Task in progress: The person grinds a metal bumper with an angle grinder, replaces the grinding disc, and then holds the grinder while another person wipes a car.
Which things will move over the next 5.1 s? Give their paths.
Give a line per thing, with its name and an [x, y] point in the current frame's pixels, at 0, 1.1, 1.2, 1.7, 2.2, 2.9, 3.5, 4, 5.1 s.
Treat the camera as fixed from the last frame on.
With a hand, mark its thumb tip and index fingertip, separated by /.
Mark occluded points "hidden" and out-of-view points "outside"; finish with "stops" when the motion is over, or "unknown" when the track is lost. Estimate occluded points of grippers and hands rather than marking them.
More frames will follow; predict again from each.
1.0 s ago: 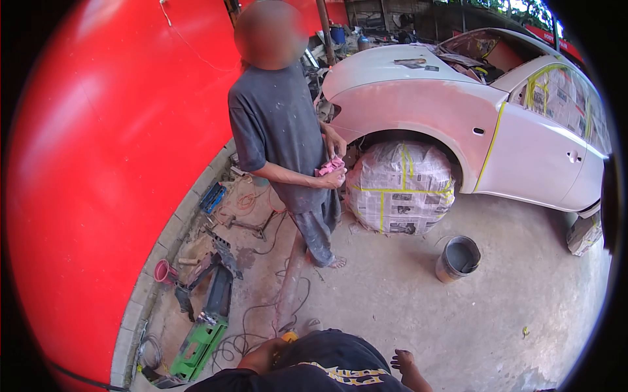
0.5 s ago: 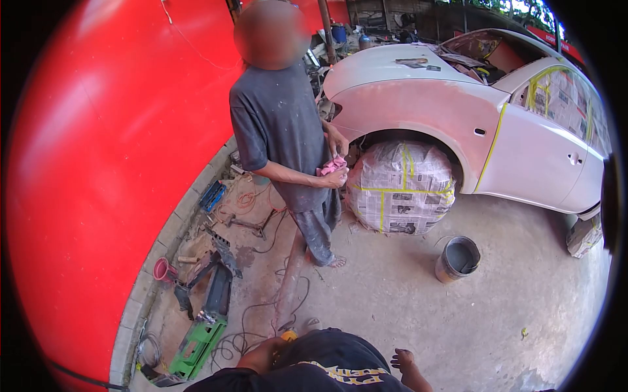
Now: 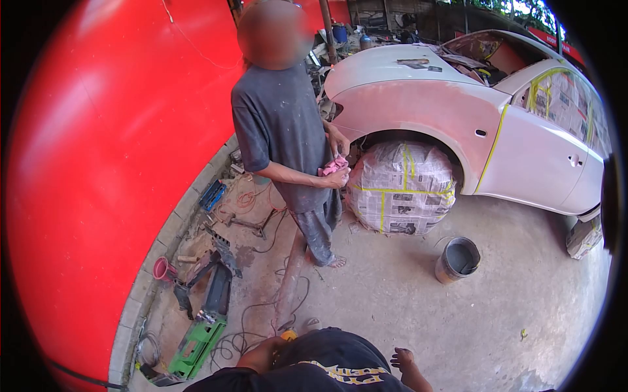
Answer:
yellow angle grinder: [287, 337] [287, 338] [287, 338] [288, 337] [288, 337] [289, 336] [288, 338] [287, 340] [266, 335]
left hand: [296, 347]/[294, 349] [296, 345]/[294, 347] [297, 345]/[295, 348] [297, 344]/[294, 347] [297, 343]/[295, 347] [297, 344]/[295, 346] [296, 345]/[295, 347] [294, 344]/[295, 347] [276, 335]/[276, 339]
right hand: [395, 349]/[395, 349] [394, 350]/[394, 351] [395, 350]/[395, 351] [395, 350]/[395, 351] [396, 349]/[395, 350] [397, 347]/[396, 349] [395, 351]/[394, 352] [467, 289]/[461, 279] unknown

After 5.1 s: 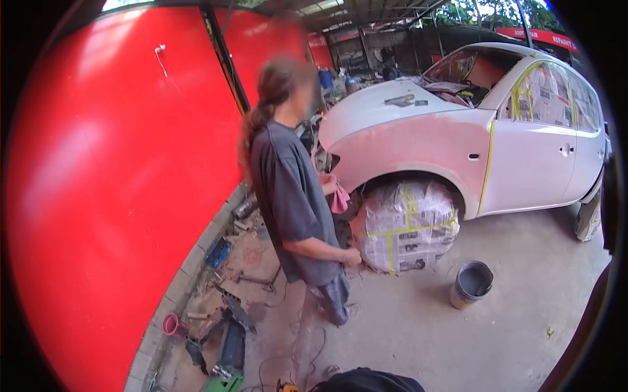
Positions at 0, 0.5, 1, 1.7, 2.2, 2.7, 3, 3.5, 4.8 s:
yellow angle grinder: [287, 387] outside outside outside outside outside outside outside outside
left hand: [298, 386]/[298, 389] outside outside outside outside outside outside outside outside

